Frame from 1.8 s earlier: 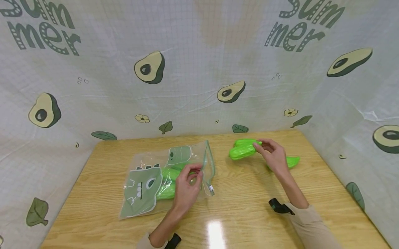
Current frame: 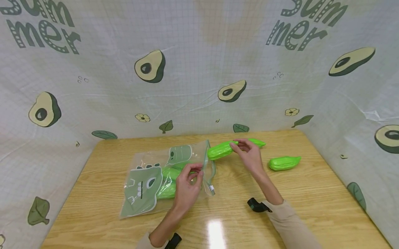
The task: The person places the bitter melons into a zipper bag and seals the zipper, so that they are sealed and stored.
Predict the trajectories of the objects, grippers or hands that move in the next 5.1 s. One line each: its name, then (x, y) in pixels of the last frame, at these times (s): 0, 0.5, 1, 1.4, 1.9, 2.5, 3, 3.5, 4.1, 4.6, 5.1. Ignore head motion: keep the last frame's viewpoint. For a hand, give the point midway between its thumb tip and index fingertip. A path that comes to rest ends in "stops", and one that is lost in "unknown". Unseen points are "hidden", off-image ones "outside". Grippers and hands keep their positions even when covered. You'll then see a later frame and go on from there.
green bitter melon: (221, 150) (218, 151) (213, 153) (208, 155) (205, 156) (202, 157) (199, 159) (195, 159) (190, 159) (188, 160) (186, 160)
right hand: (234, 143) (229, 144) (225, 146) (221, 147) (218, 149) (216, 150) (214, 152) (211, 153) (210, 155) (209, 155) (206, 156)

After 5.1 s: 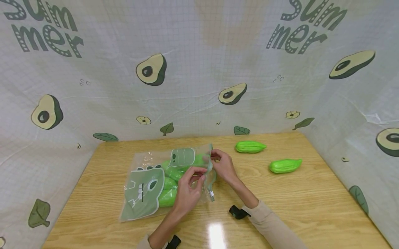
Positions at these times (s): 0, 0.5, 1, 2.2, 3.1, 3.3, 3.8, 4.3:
right hand: (207, 158) (205, 158) (203, 161) (205, 164) (219, 159) (224, 157) (235, 154) (246, 148)

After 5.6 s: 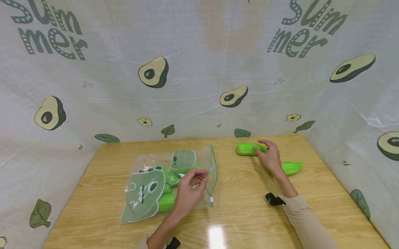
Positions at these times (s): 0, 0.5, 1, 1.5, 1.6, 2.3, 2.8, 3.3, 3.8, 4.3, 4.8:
green bitter melon: (251, 149) (250, 149) (250, 148) (250, 147) (249, 147) (249, 149) (247, 151) (244, 153) (240, 156) (234, 159) (227, 162)
right hand: (260, 145) (259, 148) (260, 149) (259, 149) (259, 150) (259, 152) (259, 154) (256, 156) (252, 160) (246, 163) (238, 165)

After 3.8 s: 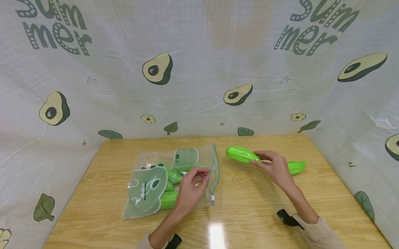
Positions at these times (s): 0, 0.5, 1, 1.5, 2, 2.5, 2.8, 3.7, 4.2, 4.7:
green bitter melon: (243, 155) (237, 158) (231, 161) (223, 163) (217, 164) (212, 165) (208, 164) (203, 164) (199, 164) (197, 164)
right hand: (256, 159) (249, 163) (241, 164) (233, 165) (227, 165) (221, 166) (218, 167) (215, 165) (213, 165) (211, 166)

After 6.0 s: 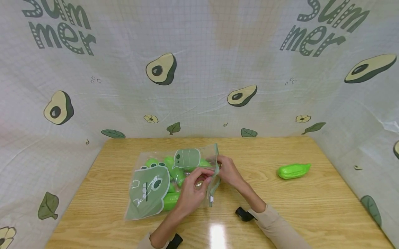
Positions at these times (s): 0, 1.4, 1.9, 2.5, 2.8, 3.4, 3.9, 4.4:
right hand: (210, 166) (213, 167) (218, 167) (228, 167) (234, 167) (246, 166) (257, 165) (269, 164)

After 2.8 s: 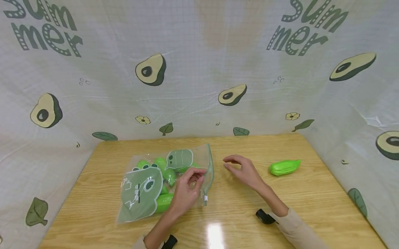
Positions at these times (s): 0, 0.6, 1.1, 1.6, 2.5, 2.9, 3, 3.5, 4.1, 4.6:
right hand: (226, 165) (238, 163) (249, 162) (260, 161) (280, 160) (288, 160) (290, 159) (295, 160) (300, 161) (300, 162)

